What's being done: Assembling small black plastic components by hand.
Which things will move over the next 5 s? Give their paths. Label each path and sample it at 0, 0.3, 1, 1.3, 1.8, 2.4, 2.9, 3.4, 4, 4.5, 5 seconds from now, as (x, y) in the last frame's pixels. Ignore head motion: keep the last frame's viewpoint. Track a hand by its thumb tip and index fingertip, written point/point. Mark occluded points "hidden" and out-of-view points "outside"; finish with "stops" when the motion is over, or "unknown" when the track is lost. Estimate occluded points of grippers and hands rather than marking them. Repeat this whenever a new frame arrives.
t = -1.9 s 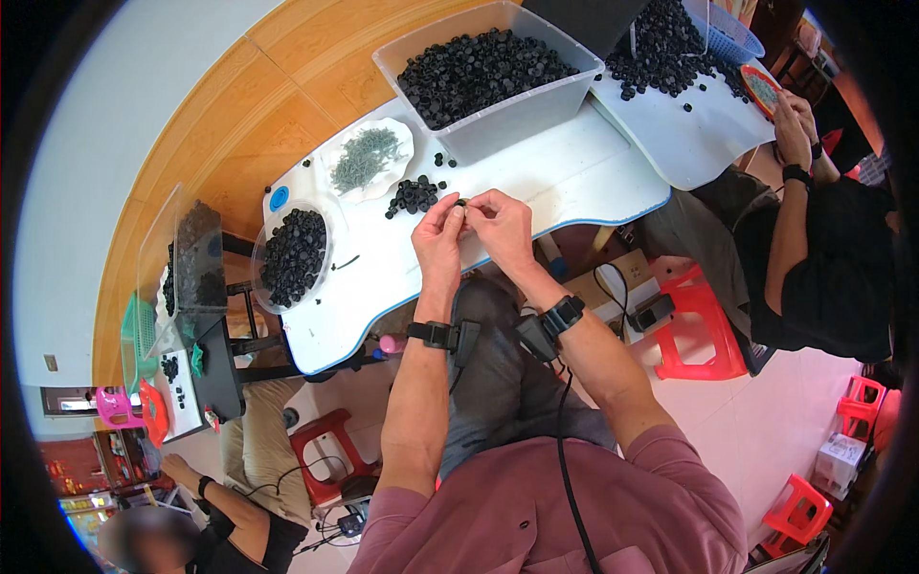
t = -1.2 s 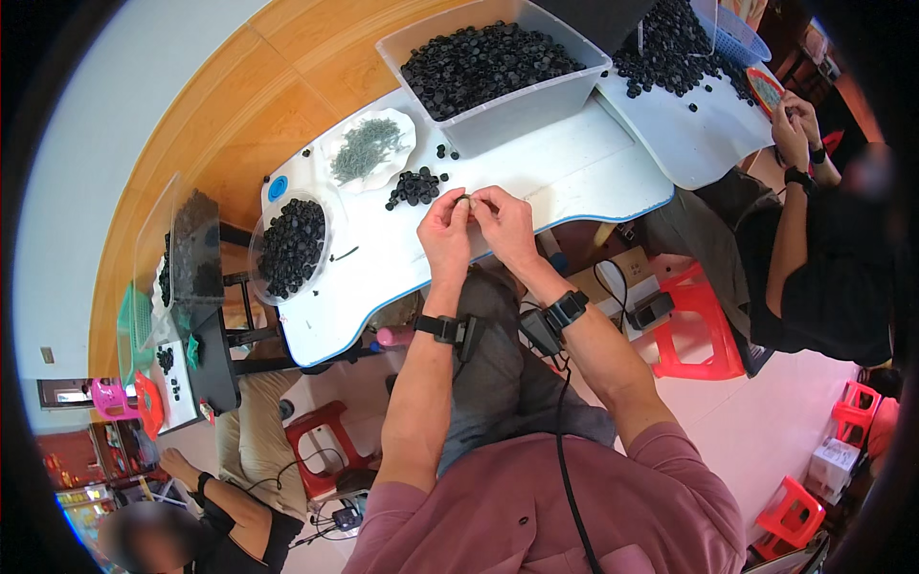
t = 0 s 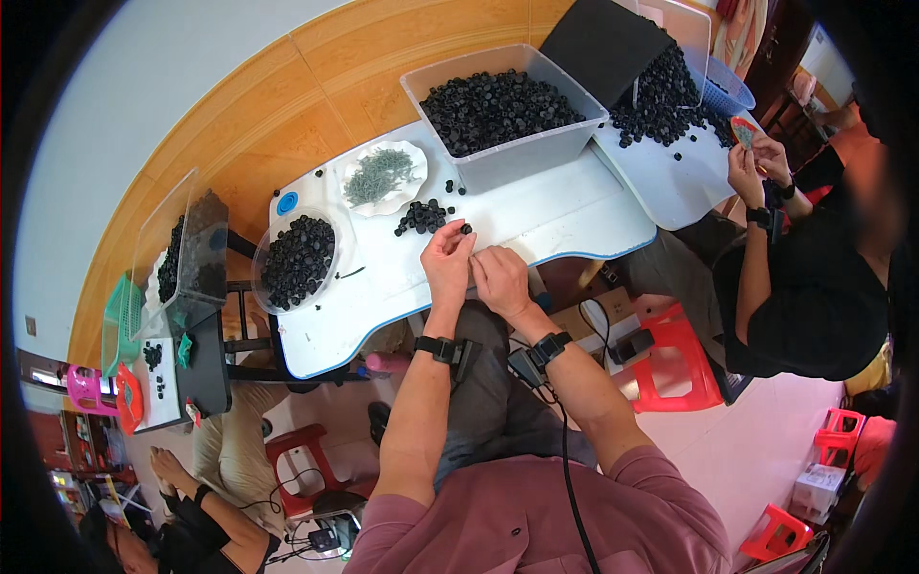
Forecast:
small black plastic cap: (465, 228) (465, 229) (466, 229) (465, 228) (468, 230) (399, 221) (479, 312) (476, 314) (335, 283) hidden hidden
left hand: (472, 236)/(464, 222) (473, 237)/(464, 223) (472, 235)/(466, 221) (470, 233)/(464, 218) (474, 237)/(467, 222) (403, 226)/(402, 219) (480, 317)/(478, 305) (478, 319)/(475, 307) (335, 292)/(330, 282) (446, 322)/(423, 293) (503, 366)/(502, 343)
right hand: (474, 259)/(480, 264) (472, 267)/(477, 267) (472, 268)/(476, 266) (481, 241)/(482, 239) (492, 243)/(499, 254) (490, 201)/(485, 226) (475, 228)/(486, 235) (482, 223)/(496, 231) stops

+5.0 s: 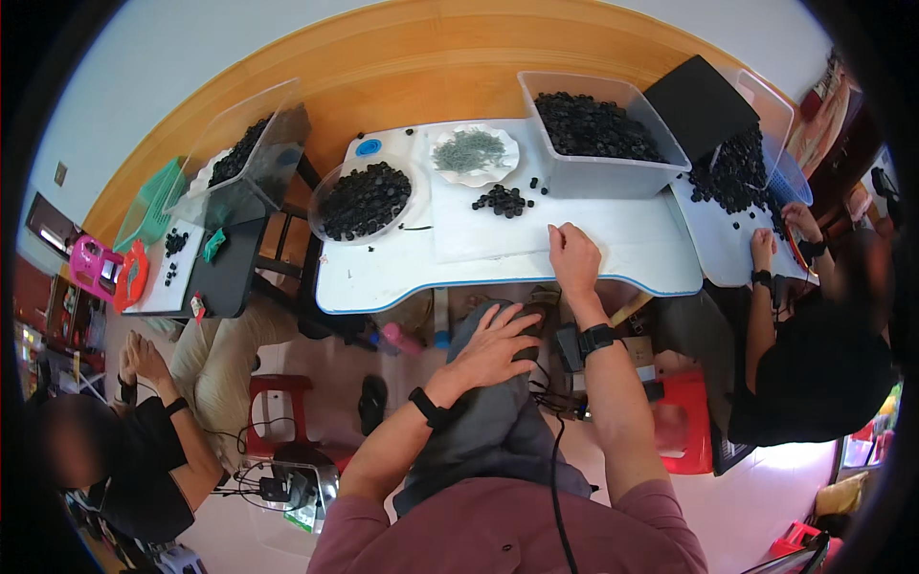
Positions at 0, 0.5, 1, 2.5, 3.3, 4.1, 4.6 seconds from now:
small black plastic cap: (530, 204) (530, 204) (533, 205) (438, 218) stops
tiny metal spring: hidden hidden hidden hidden hidden (472, 173) (448, 219)
left hand: (531, 366)/(536, 344) (458, 230)/(450, 230) (448, 228)/(446, 227) (443, 226)/(444, 217) stops
right hand: (553, 228)/(561, 239) (549, 226)/(553, 222) (539, 213)/(539, 201) (500, 163)/(496, 164) (493, 165)/(495, 165) (474, 170)/(474, 169) (451, 217)/(450, 215)

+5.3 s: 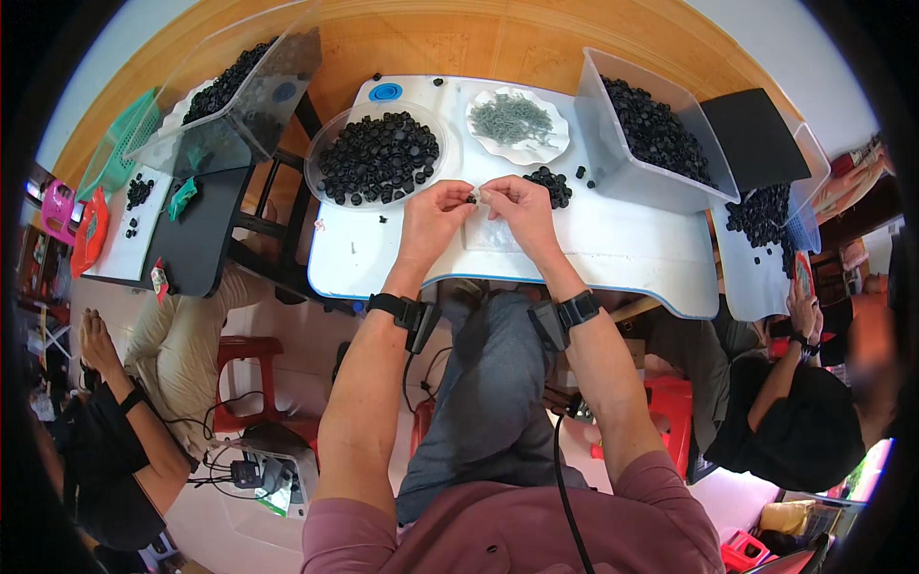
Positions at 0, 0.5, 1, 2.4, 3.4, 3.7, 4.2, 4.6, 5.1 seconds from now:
small black plastic cap: (471, 199) (462, 198) (460, 195) (530, 191) (524, 204) (519, 199) (529, 207) stops
small black plastic insert: hidden hidden hidden (571, 216) (555, 202) (554, 203) (550, 207) hidden hidden
left hand: (472, 209)/(470, 191) (467, 206)/(467, 189) (464, 203)/(462, 190) (532, 207)/(530, 183) (520, 211)/(525, 196) (512, 203)/(517, 188) (521, 210)/(528, 196) stops
right hand: (483, 194)/(480, 193) (476, 196)/(474, 197) (519, 218)/(519, 216) (576, 220)/(569, 209) (564, 209)/(559, 195) (560, 210)/(557, 196) (555, 215)/(553, 201) (546, 215)/(546, 205) (544, 218)/(545, 207)

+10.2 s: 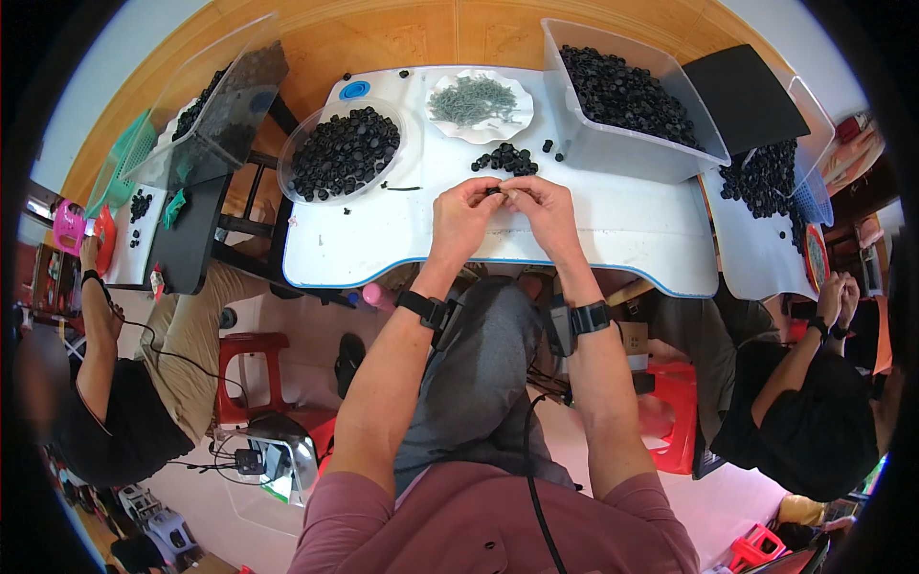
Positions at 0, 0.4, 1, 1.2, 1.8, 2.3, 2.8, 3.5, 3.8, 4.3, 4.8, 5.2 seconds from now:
small black plastic cap: hidden hidden hidden hidden (534, 178) (524, 166) (510, 183) (482, 167) (484, 169) (487, 177) (494, 181) (505, 180)
tiny metal spring: hidden hidden hidden hidden hidden hidden hidden hidden hidden (498, 103) (523, 174) (514, 180)
left hand: (498, 198)/(498, 186) (502, 198)/(501, 186) (485, 182)/(485, 170) (410, 144)/(403, 127) (501, 196)/(493, 174) (499, 189)/(493, 172) (509, 195)/(511, 172) (485, 175)/(477, 162) (490, 177)/(482, 162) (491, 184)/(482, 167) (497, 190)/(493, 176) (500, 190)/(500, 175)
right hand: (510, 194)/(501, 187) (516, 187)/(508, 181) (525, 181)/(519, 176) (522, 180)/(516, 175) (544, 176)/(543, 166) (524, 176)/(527, 163) (520, 185)/(516, 180) (508, 127)/(506, 126) (504, 120)/(506, 114) (508, 107)/(505, 104) (530, 181)/(528, 173) (520, 184)/(517, 177)

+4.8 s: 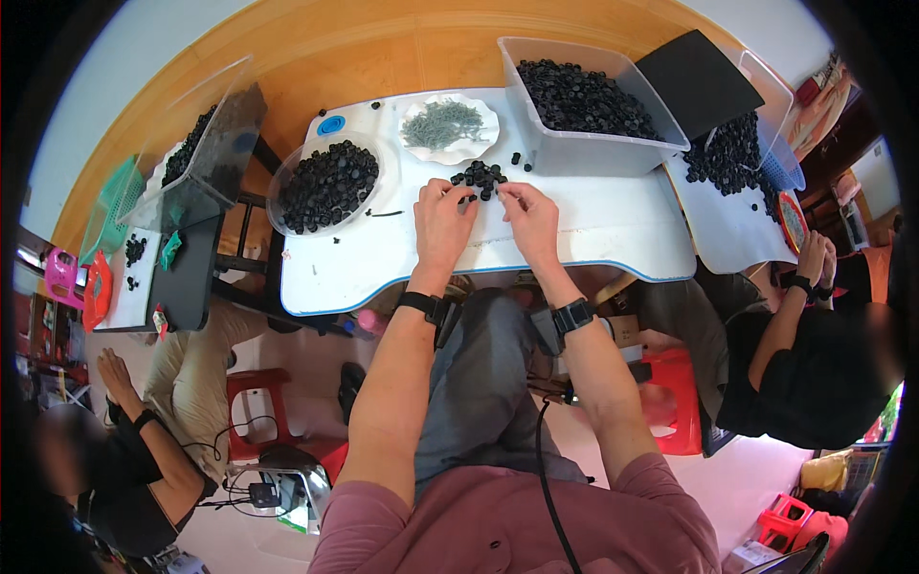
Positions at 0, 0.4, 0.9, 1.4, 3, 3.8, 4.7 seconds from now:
small black plastic cap: (471, 198) (481, 195) (481, 199) (482, 199) (488, 200) (490, 198) (481, 203)

